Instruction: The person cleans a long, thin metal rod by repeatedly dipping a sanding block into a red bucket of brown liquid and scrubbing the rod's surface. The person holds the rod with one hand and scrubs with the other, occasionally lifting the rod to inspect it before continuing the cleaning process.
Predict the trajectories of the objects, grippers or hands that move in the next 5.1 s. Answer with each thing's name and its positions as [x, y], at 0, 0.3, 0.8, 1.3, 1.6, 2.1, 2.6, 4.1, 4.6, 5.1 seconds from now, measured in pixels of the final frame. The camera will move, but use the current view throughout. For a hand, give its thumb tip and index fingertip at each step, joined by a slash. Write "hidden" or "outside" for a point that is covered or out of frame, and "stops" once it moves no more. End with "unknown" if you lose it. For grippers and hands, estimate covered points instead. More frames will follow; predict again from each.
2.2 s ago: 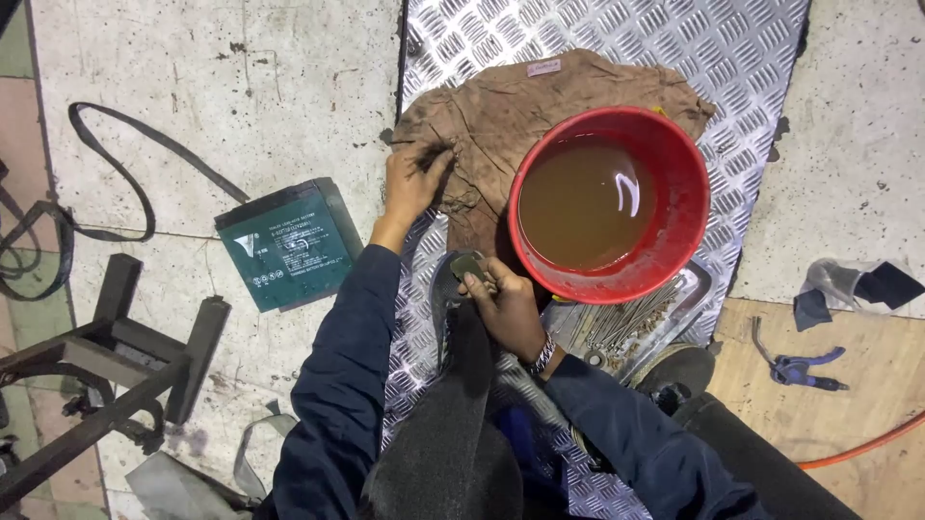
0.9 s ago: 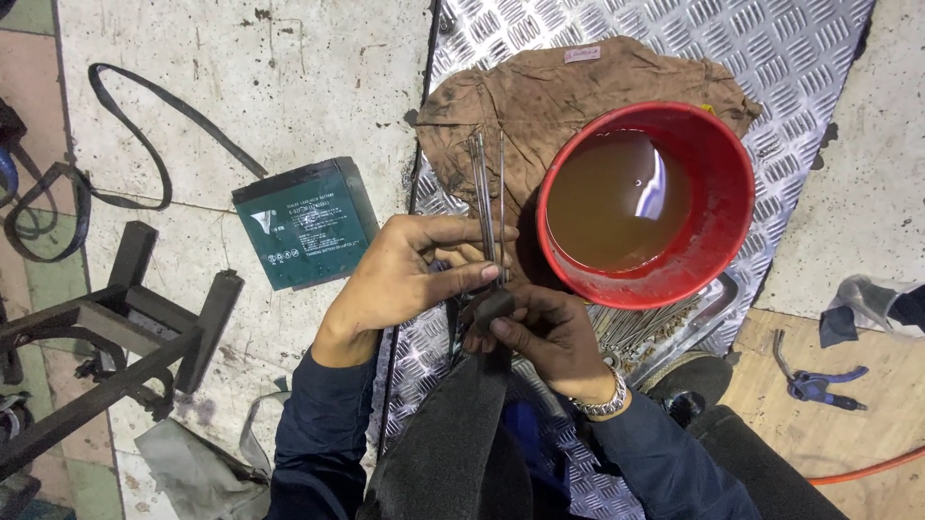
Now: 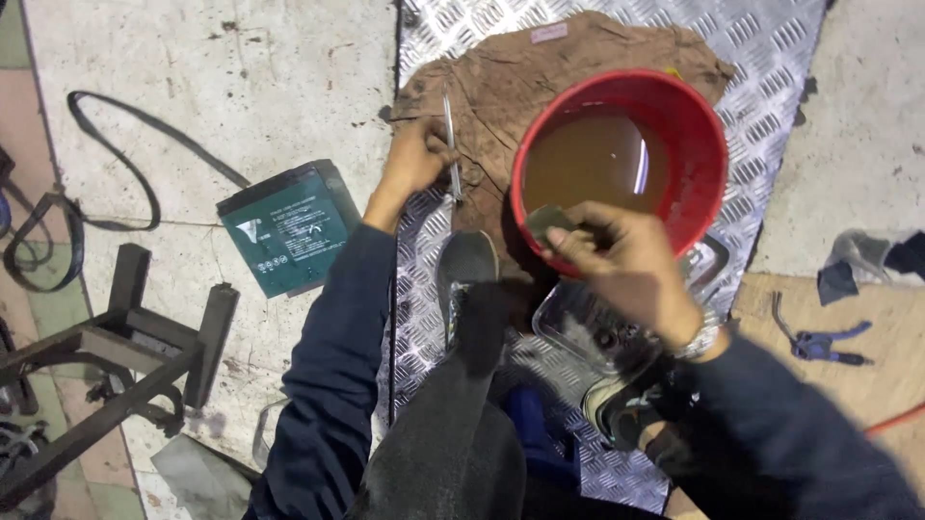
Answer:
small dark green sanding pad: [546, 224] [736, 251] [821, 266] [808, 278] [794, 281] [781, 287] [808, 275] [562, 186] [571, 200] [554, 224]
single thin metal rod: hidden hidden hidden hidden hidden hidden hidden [539, 189] [545, 202] [545, 212]
left hand: [462, 161]/[453, 141] [445, 186]/[432, 177] [598, 296]/[604, 297] [623, 283]/[628, 271] [637, 300]/[624, 296] [640, 304]/[623, 301] [672, 367]/[673, 347] [506, 230]/[508, 234] [508, 232]/[516, 236] [513, 245]/[522, 258]
right hand: [549, 240]/[551, 237] [745, 275]/[742, 264] [827, 271]/[823, 276] [813, 287]/[805, 281] [797, 292]/[790, 284] [787, 293]/[778, 288] [829, 284]/[819, 267] [560, 192]/[551, 173] [551, 189]/[596, 155] [538, 215]/[549, 210]

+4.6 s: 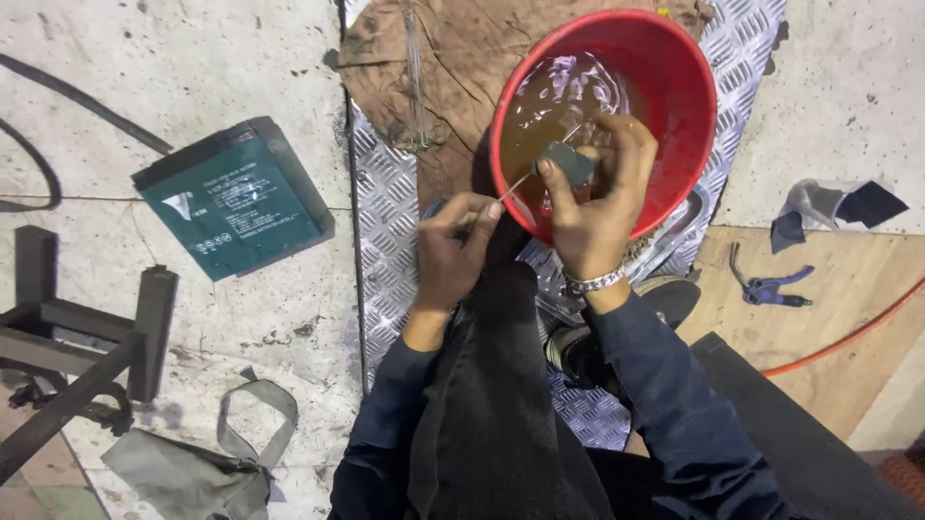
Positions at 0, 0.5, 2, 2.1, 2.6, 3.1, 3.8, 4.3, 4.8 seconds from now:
small dark green sanding pad: [567, 165] [544, 190] [549, 177] [546, 173] [537, 198] [553, 185] [553, 190] [554, 189] [529, 185]
single thin metal rod: [538, 168] [534, 177] [542, 164] [537, 167] [547, 159] [549, 166] [548, 162] [549, 165] [528, 142]
left hand: [497, 202]/[504, 207] [500, 216]/[509, 229] [505, 219]/[510, 228] [505, 219]/[512, 225] [506, 216]/[514, 220] [507, 218]/[514, 227] [505, 216]/[524, 236] [508, 218]/[522, 236] [505, 204]/[511, 230]
right hand: [543, 153]/[596, 113] [527, 181]/[538, 175] [540, 156]/[547, 168] [541, 155]/[549, 166] [520, 168]/[538, 180] [542, 157]/[558, 176] [531, 163]/[544, 177] [536, 162]/[553, 176] [506, 176]/[521, 187]

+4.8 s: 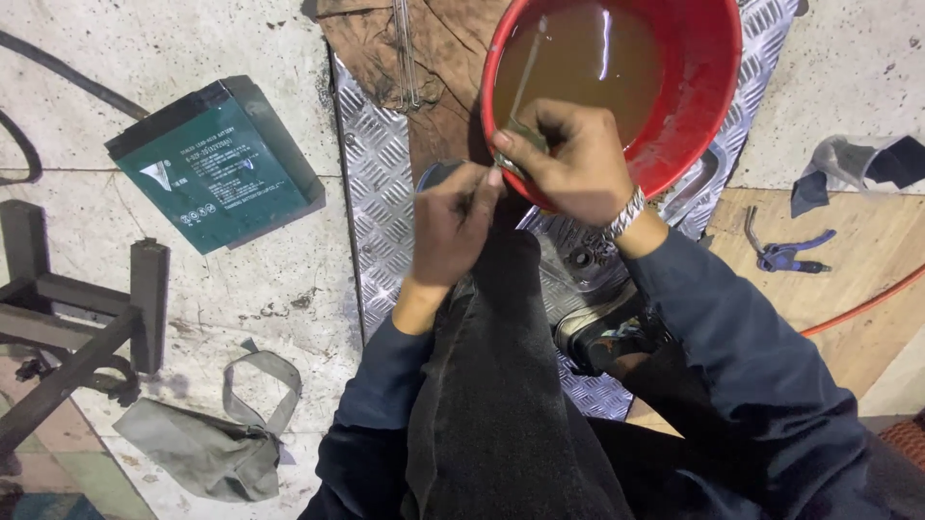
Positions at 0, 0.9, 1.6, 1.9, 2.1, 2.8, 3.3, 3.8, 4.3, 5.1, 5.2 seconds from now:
small dark green sanding pad: [522, 144] [545, 69] [541, 70] [557, 72] [538, 92] [547, 51] [544, 70] [552, 32] [555, 15] outside [549, 34]
single thin metal rod: [520, 94] [521, 53] [526, 54] [532, 37] [534, 32] [529, 35] stops
left hand: [495, 167]/[503, 196] [509, 123]/[488, 113] [519, 126]/[498, 119] [520, 125]/[499, 127] [522, 125]/[499, 124] [525, 117]/[503, 123] [526, 119]/[502, 120] [522, 122]/[498, 125] [519, 123]/[505, 119] [527, 119]/[501, 121] [531, 119]/[504, 118]
right hand: [497, 134]/[514, 147] [527, 55]/[544, 73] [517, 57]/[532, 76] [532, 66]/[547, 82] [512, 90]/[527, 94] [513, 47]/[527, 58] [520, 60]/[529, 69] [528, 16]/[533, 41] outside/[546, 30] outside/[539, 9] [519, 22]/[525, 55]

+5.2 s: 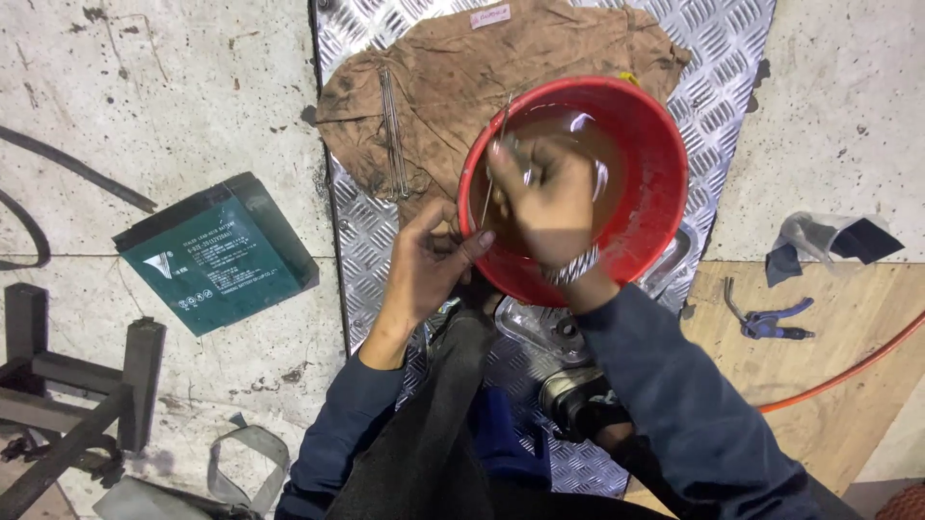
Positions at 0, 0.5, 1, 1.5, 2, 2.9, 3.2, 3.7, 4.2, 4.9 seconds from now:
small dark green sanding pad: [513, 159] [518, 145] [518, 149] [516, 150] [526, 115] [516, 151] [528, 105] [526, 113] [521, 134] [524, 118]
right hand: [486, 150]/[494, 174] [499, 132]/[507, 166] [498, 137]/[508, 166] [491, 140]/[509, 168] [502, 102]/[521, 151] [496, 144]/[509, 170] [502, 94]/[530, 141] [504, 104]/[513, 134] [503, 123]/[508, 163] [499, 106]/[525, 154]

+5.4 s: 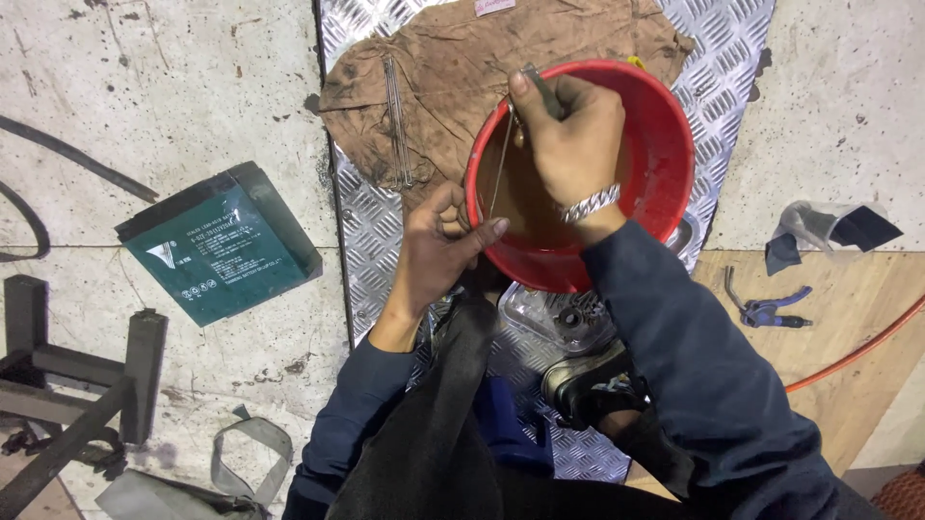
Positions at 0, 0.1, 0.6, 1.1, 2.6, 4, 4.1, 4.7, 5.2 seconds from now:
small dark green sanding pad: [539, 92] [532, 117] [526, 147] [524, 141] [512, 187] [512, 203] [528, 178] [531, 245] [588, 212]
single thin metal rod: [504, 149] [503, 151] [503, 151] [505, 151] [500, 148] [504, 185] [506, 186] [539, 211] [570, 214]
left hand: [504, 224]/[474, 224] [504, 226]/[486, 216] [508, 227]/[482, 223] [506, 226]/[482, 220] [508, 224]/[485, 218] [472, 253]/[485, 255] [475, 253]/[485, 253] [491, 277]/[499, 275] [508, 296]/[524, 309]
right hand: [514, 76]/[554, 134] [506, 104]/[526, 157] [498, 139]/[511, 169] [494, 131]/[513, 158] [481, 189]/[510, 200] [489, 184]/[506, 193] [502, 163]/[521, 172] [508, 232]/[517, 235] [566, 194]/[571, 203]

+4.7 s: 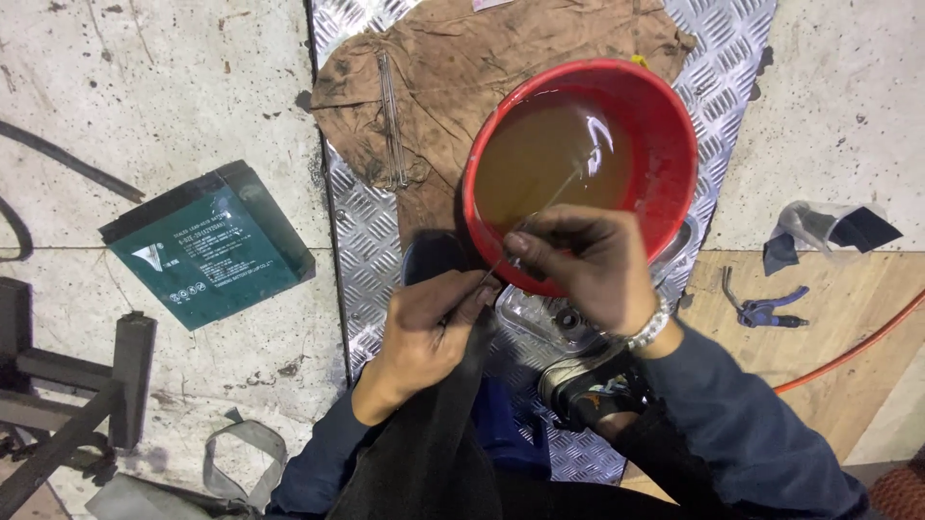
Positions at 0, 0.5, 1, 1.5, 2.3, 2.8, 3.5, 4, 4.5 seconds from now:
small dark green sanding pad: [529, 251] [588, 218] [630, 159] [585, 174] [522, 196] [504, 192] [507, 181] [502, 201] [493, 202]
single thin metal rod: [538, 217] [569, 220] [560, 200] [532, 199] [487, 198] [476, 178] stops
left hand: [488, 285]/[496, 282] [505, 305]/[521, 318] [486, 282]/[487, 269] [535, 192]/[528, 201] [455, 249]/[461, 243] [459, 256]/[462, 263] stops
right hand: [505, 238]/[515, 241] [566, 199]/[571, 208] [627, 126]/[633, 137] [579, 199]/[578, 192] [517, 190]/[521, 177] [490, 191]/[501, 173] [489, 170]/[499, 172] [487, 195]/[497, 177] [481, 203]/[496, 189]

